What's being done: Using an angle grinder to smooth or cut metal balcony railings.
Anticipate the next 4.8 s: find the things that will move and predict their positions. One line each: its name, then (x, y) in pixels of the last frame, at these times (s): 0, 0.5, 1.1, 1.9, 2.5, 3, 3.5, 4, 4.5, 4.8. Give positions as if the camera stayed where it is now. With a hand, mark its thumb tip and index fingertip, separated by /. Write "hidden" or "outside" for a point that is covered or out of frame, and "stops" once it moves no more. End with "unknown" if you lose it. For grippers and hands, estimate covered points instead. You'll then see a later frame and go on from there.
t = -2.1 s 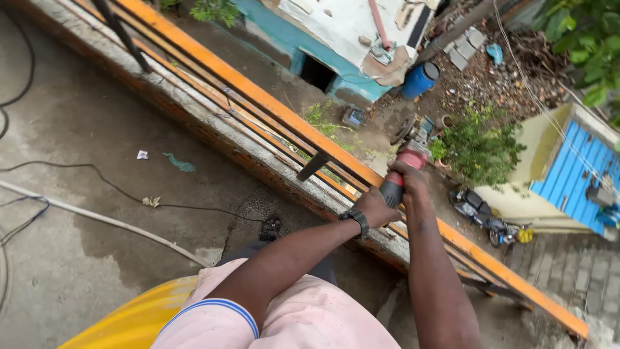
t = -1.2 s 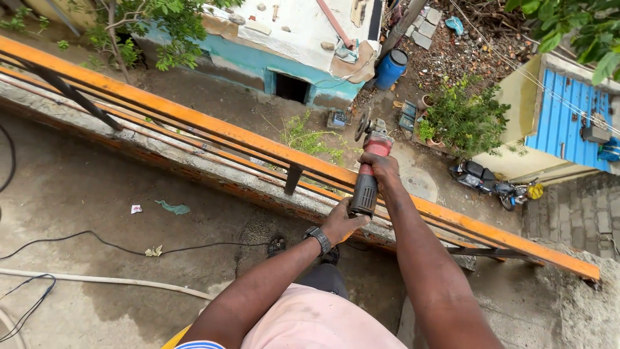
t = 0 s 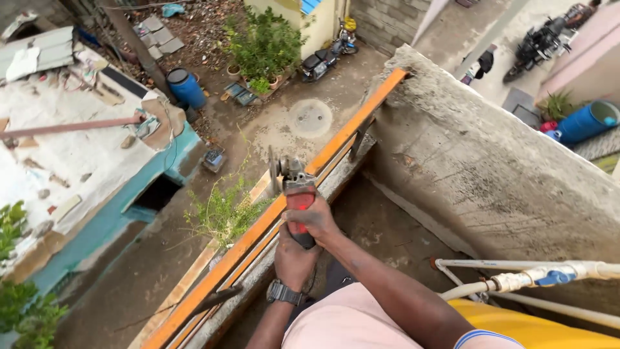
red angle grinder: (299, 199) (373, 166) (378, 146) (374, 147) (372, 146) (368, 149) (366, 152) (369, 150) (376, 146) (378, 144)
left hand: (318, 239)/(287, 224) (369, 204)/(352, 182) (385, 174)/(372, 172) (379, 177)/(366, 172) (373, 179)/(362, 173) (364, 183)/(354, 176) (361, 184)/(355, 176) (365, 182)/(360, 175) (376, 182)/(365, 173) (383, 180)/(369, 172)
right hand: (286, 215)/(290, 195) (368, 163)/(360, 164) (370, 145)/(366, 147) (368, 146)/(365, 147) (365, 146)/(363, 147) (364, 146)/(365, 141) (362, 148)/(362, 147) (364, 147)/(364, 147) (368, 148)/(366, 150) (370, 149)/(369, 147)

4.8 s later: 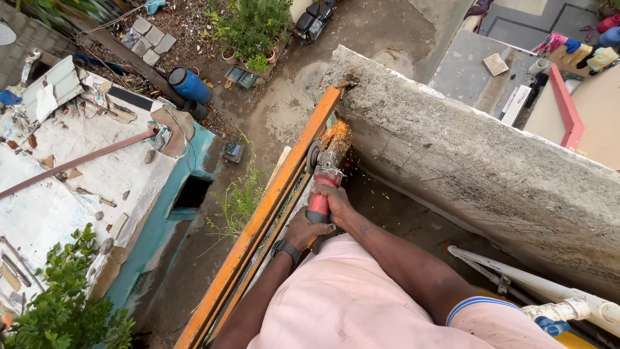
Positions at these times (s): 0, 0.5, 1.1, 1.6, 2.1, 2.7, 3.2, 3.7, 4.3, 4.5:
red angle grinder: (324, 184) (322, 194) (319, 196) (315, 203) (273, 288) outside outside outside outside outside
left hand: (329, 232)/(319, 217) (330, 240)/(319, 225) (327, 242)/(313, 227) (322, 249)/(311, 234) (269, 340)/(265, 314) outside outside outside outside outside
right hand: (315, 192)/(316, 186) (314, 201)/(314, 197) (312, 203)/(311, 197) (307, 209)/(307, 205) (269, 289)/(271, 272) outside outside outside outside outside

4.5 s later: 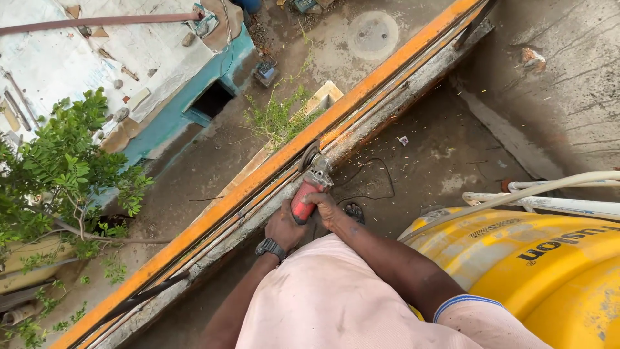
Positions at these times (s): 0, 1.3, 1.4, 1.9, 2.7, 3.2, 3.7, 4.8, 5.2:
red angle grinder: (309, 190) (306, 191) (303, 194) (305, 188) (306, 194) (306, 194) (269, 243) (251, 240) (250, 240)
left hand: (308, 227)/(291, 209) (306, 231)/(288, 212) (310, 227)/(288, 210) (306, 228)/(287, 205) (311, 230)/(289, 205) (308, 230)/(290, 210) (291, 284)/(283, 266) (268, 255)/(271, 245) (265, 254)/(269, 243)
right hand: (305, 202)/(300, 194) (301, 204)/(297, 184) (299, 205)/(293, 185) (300, 203)/(295, 186) (303, 205)/(299, 185) (301, 207)/(297, 189) (265, 258)/(263, 239) (238, 246)/(249, 237) (237, 246)/(248, 236)

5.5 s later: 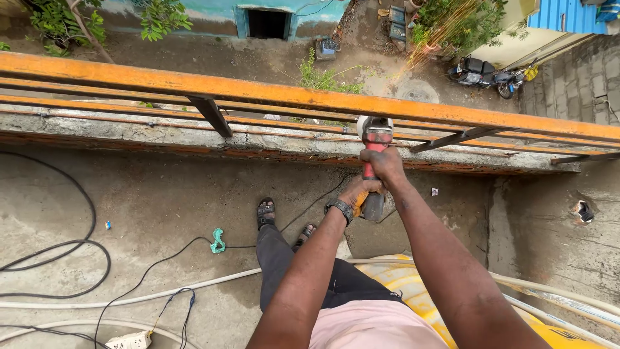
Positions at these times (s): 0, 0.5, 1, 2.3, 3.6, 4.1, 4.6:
red angle grinder: (375, 163) (376, 161) (381, 179) (357, 167) (360, 158) stops
left hand: (381, 187)/(383, 182) (387, 185)/(389, 182) (391, 207)/(390, 198) (367, 193)/(365, 186) (368, 182)/(368, 174) stops
right hand: (362, 157)/(369, 159) (364, 160)/(369, 163) (370, 177)/(372, 177) (349, 167)/(355, 163) (349, 153)/(366, 149) stops

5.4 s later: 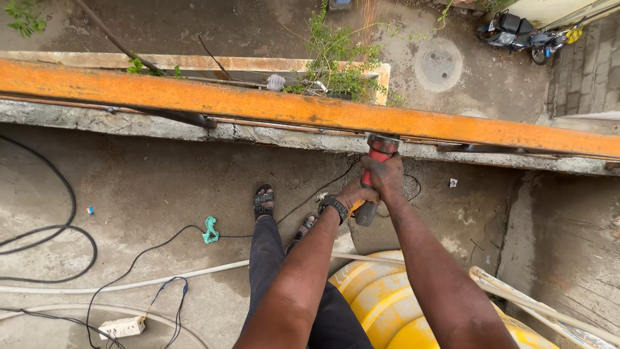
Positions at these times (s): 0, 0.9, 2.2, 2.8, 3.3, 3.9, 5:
red angle grinder: (375, 167) (365, 184) (326, 166) (330, 165) stops
left hand: (379, 199)/(380, 185) (368, 218)/(369, 205) (296, 194)/(290, 160) (307, 197)/(298, 154) (308, 194)/(303, 152) (299, 196)/(293, 155) (295, 202)/(289, 162)
right hand: (364, 162)/(382, 155) (356, 180)/(376, 172) (324, 158)/(322, 155) (332, 156)/(329, 150) (342, 156)/(344, 148) (332, 159)/(334, 151) (331, 158)/(330, 153)

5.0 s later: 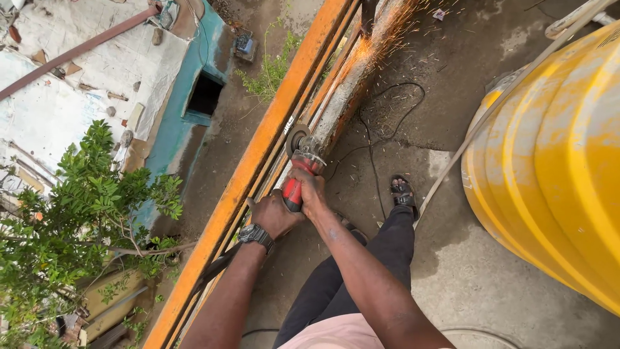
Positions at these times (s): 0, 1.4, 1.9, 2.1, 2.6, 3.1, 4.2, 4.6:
red angle grinder: (300, 174) (304, 181) (307, 180) (307, 179) (308, 178) (308, 180) (308, 177) (304, 190)
left hand: (306, 220)/(282, 206) (316, 223)/(287, 208) (316, 222)/(291, 206) (316, 222)/(291, 205) (319, 219)/(294, 203) (319, 220)/(291, 201) (316, 220)/(293, 205) (314, 228)/(293, 216)
right hand: (292, 175)/(291, 172) (296, 180)/(294, 177) (298, 184)/(298, 179) (298, 187)/(297, 184) (300, 182)/(298, 169) (301, 182)/(299, 170) (300, 181)/(298, 177) (297, 190)/(295, 189)

